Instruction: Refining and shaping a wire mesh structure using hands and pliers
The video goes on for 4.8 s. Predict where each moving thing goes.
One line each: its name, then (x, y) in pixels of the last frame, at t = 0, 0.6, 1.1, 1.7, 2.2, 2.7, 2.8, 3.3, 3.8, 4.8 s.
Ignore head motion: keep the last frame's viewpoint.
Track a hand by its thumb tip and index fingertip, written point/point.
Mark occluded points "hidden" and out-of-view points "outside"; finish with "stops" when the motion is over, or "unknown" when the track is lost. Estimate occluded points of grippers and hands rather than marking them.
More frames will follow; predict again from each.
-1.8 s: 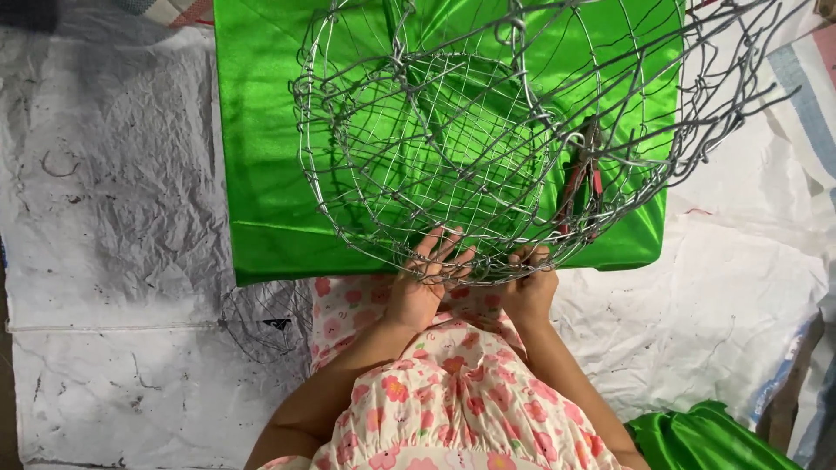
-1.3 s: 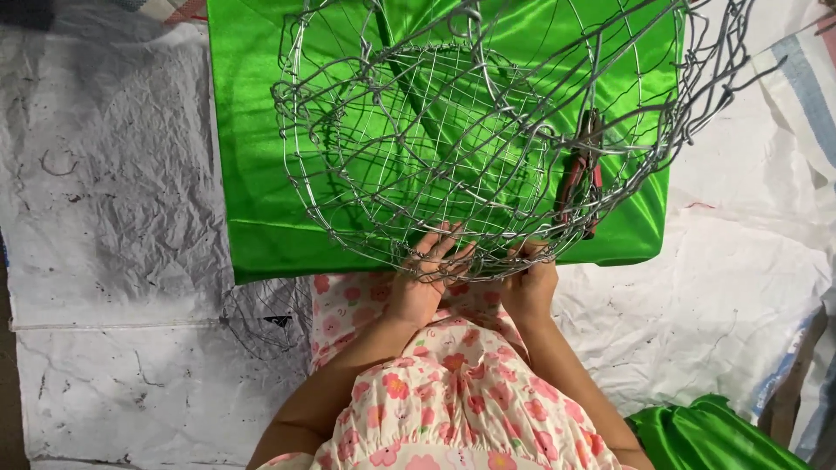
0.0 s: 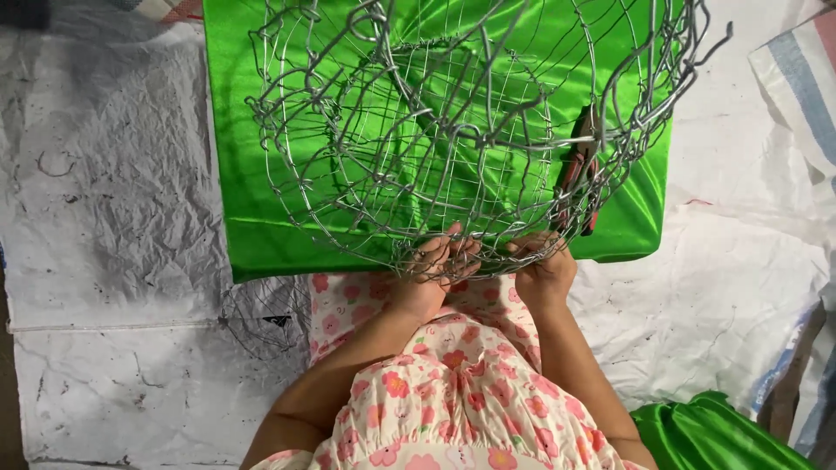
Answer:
silver wire mesh basket: (464, 115) (498, 112) (502, 110) (504, 113) (494, 112) (493, 111) (493, 110) (490, 111) (481, 111) (476, 108)
left hand: (445, 245)/(457, 224) (446, 257)/(422, 203) (404, 252)/(410, 205) (407, 223)/(407, 220) (406, 222)/(405, 219) (410, 223)/(411, 215) (413, 223)/(413, 215) (413, 226)/(410, 217) (411, 224)/(407, 219) (406, 226)/(411, 225)
right hand: (508, 240)/(518, 249) (515, 244)/(520, 244) (526, 236)/(539, 230) (522, 232)/(526, 233) (537, 234)/(531, 237) (533, 226)/(530, 236) (531, 225)/(529, 233) (520, 231)/(518, 237) (515, 233)/(515, 236) (515, 226)/(519, 233)

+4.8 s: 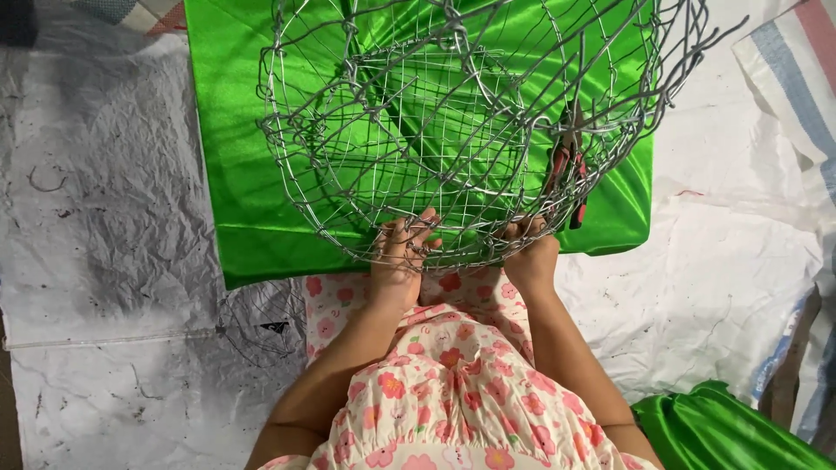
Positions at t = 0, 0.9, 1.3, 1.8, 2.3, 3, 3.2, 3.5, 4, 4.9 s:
left hand: (398, 226)/(403, 224) (404, 226)/(407, 215) (405, 227)/(409, 211) (406, 227)/(408, 215) (407, 226)/(413, 214) (406, 228)/(406, 215) (402, 226)/(403, 223) (396, 221)/(401, 220) (387, 213)/(389, 216) (375, 204)/(378, 209)
right hand: (508, 222)/(512, 228) (519, 229)/(523, 227) (521, 226)/(522, 225) (520, 225)/(521, 227) (521, 223)/(518, 224) (489, 257)/(496, 215) (485, 255)/(493, 222) (493, 242)/(494, 224) (482, 246)/(478, 230) (483, 256)/(501, 228)

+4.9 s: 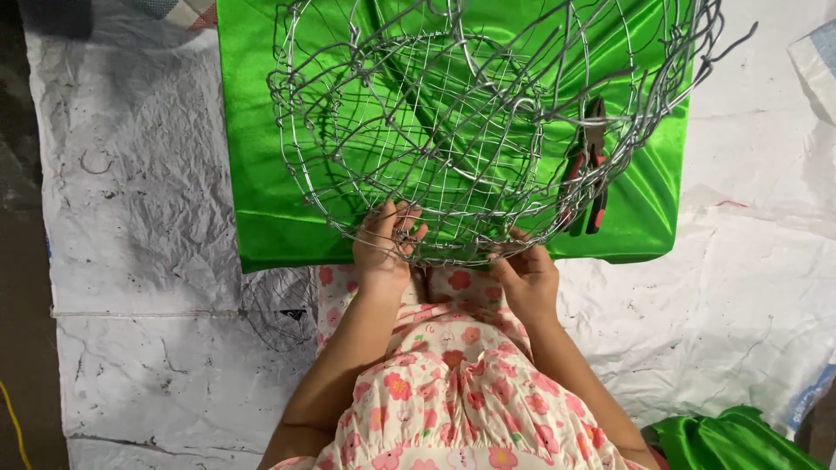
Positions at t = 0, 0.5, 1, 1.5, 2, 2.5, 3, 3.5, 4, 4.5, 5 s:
silver wire mesh basket: (478, 107) (481, 105) (476, 105) (477, 104) (478, 103) (482, 103) (473, 102) (477, 97) (470, 95) (471, 93) (463, 99)
left hand: (388, 203)/(391, 208) (390, 212)/(386, 199) (397, 215)/(386, 201) (394, 215)/(384, 200) (355, 201)/(363, 209) (367, 197)/(367, 203) (371, 196)/(373, 195) (368, 194)/(372, 184) stops
right hand: (494, 258)/(513, 232) (517, 240)/(518, 229) (513, 229)/(518, 231) (508, 228)/(507, 238) (505, 227)/(507, 234) (504, 227)/(506, 233) (503, 227)/(504, 234) (495, 226)/(497, 231) (492, 222)/(497, 233) (500, 224)/(507, 223) (589, 211)/(604, 161)

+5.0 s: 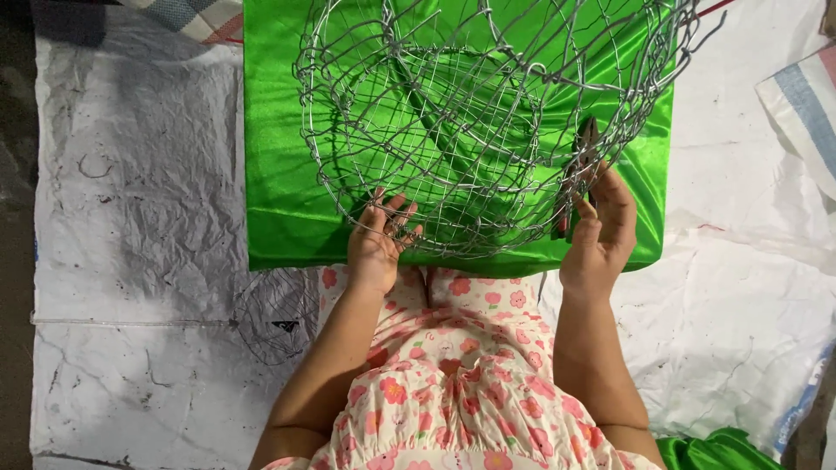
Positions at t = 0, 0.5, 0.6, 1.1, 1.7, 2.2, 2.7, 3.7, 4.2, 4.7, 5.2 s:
silver wire mesh basket: (481, 104) (486, 96) (488, 92) (525, 77) (514, 88) (498, 87) (502, 81) (502, 81) (496, 83) (493, 79) (492, 77)
red-handled pliers: (581, 172) (581, 172) (581, 172) (581, 172) (581, 172) (581, 172) (581, 172) (671, 284) (495, 296) (501, 289) (501, 288)
left hand: (377, 207)/(382, 194) (391, 214)/(381, 186) (388, 211)/(378, 184) (340, 216)/(316, 172) (355, 205)/(296, 123) (390, 219)/(299, 141) (506, 198)/(447, 92) (464, 255)/(437, 225) (484, 243)/(484, 214) (484, 230)/(487, 213) (483, 226)/(486, 217)
right hand: (593, 216)/(606, 173) (574, 155)/(600, 145) (569, 160)/(594, 154) (600, 185)/(632, 202) (594, 174)/(621, 186) (573, 175)/(594, 182) (621, 208)/(648, 177) (661, 293)/(637, 253) (490, 335)/(460, 298) (503, 339)/(468, 289) (500, 310)/(464, 292)

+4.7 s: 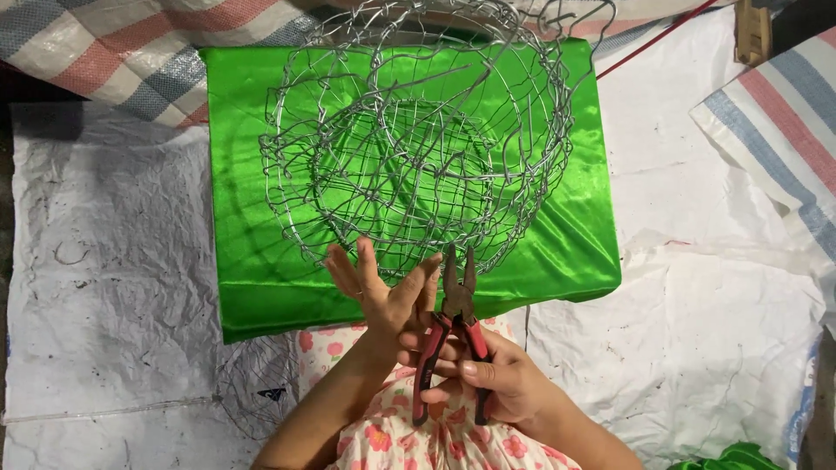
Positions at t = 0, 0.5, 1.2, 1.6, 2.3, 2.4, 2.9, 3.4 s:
red-handled pliers: (455, 320) (458, 318) (468, 327) (453, 322) (444, 319) (442, 322) (483, 343) (487, 317)
left hand: (439, 267)/(439, 251) (439, 264)/(439, 255) (436, 267)/(438, 251) (448, 283)/(442, 252) (436, 322)/(443, 247) (448, 279)/(442, 249) (449, 267)/(446, 244) (438, 249)/(440, 231)
right hand: (465, 369)/(431, 325) (462, 341)/(429, 328) (493, 343)/(458, 344) (472, 352)/(425, 336) (459, 343)/(421, 327) (459, 340)/(423, 327) (498, 377)/(455, 338) (497, 342)/(445, 317)

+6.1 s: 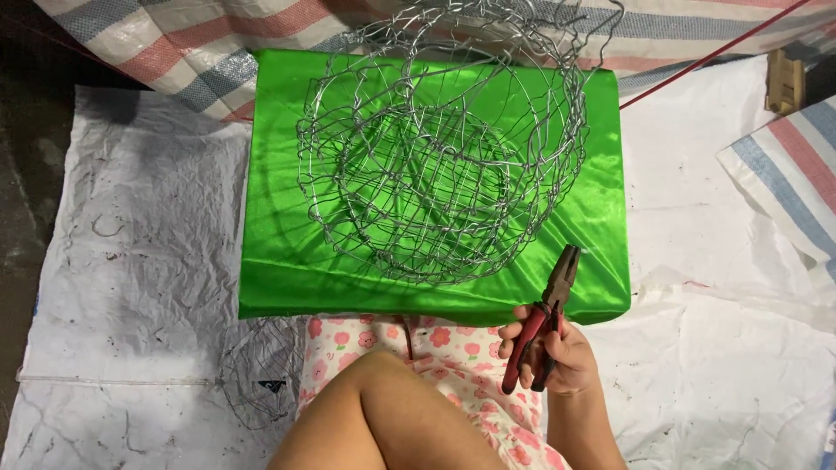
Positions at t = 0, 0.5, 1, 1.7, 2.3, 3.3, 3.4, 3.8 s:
silver wire mesh basket: (444, 141) (444, 141) (444, 141) (430, 147) (423, 145) (412, 129) (410, 130) (414, 143)
red-handled pliers: (545, 313) (539, 318) (547, 286) (523, 258) (540, 263) (532, 260) stops
right hand: (549, 339)/(520, 310) (540, 350)/(506, 313) (541, 318)/(541, 270) (516, 289)/(527, 233) (539, 294)/(545, 237) (528, 281)/(529, 243) (523, 280)/(528, 241) (526, 278)/(534, 240)

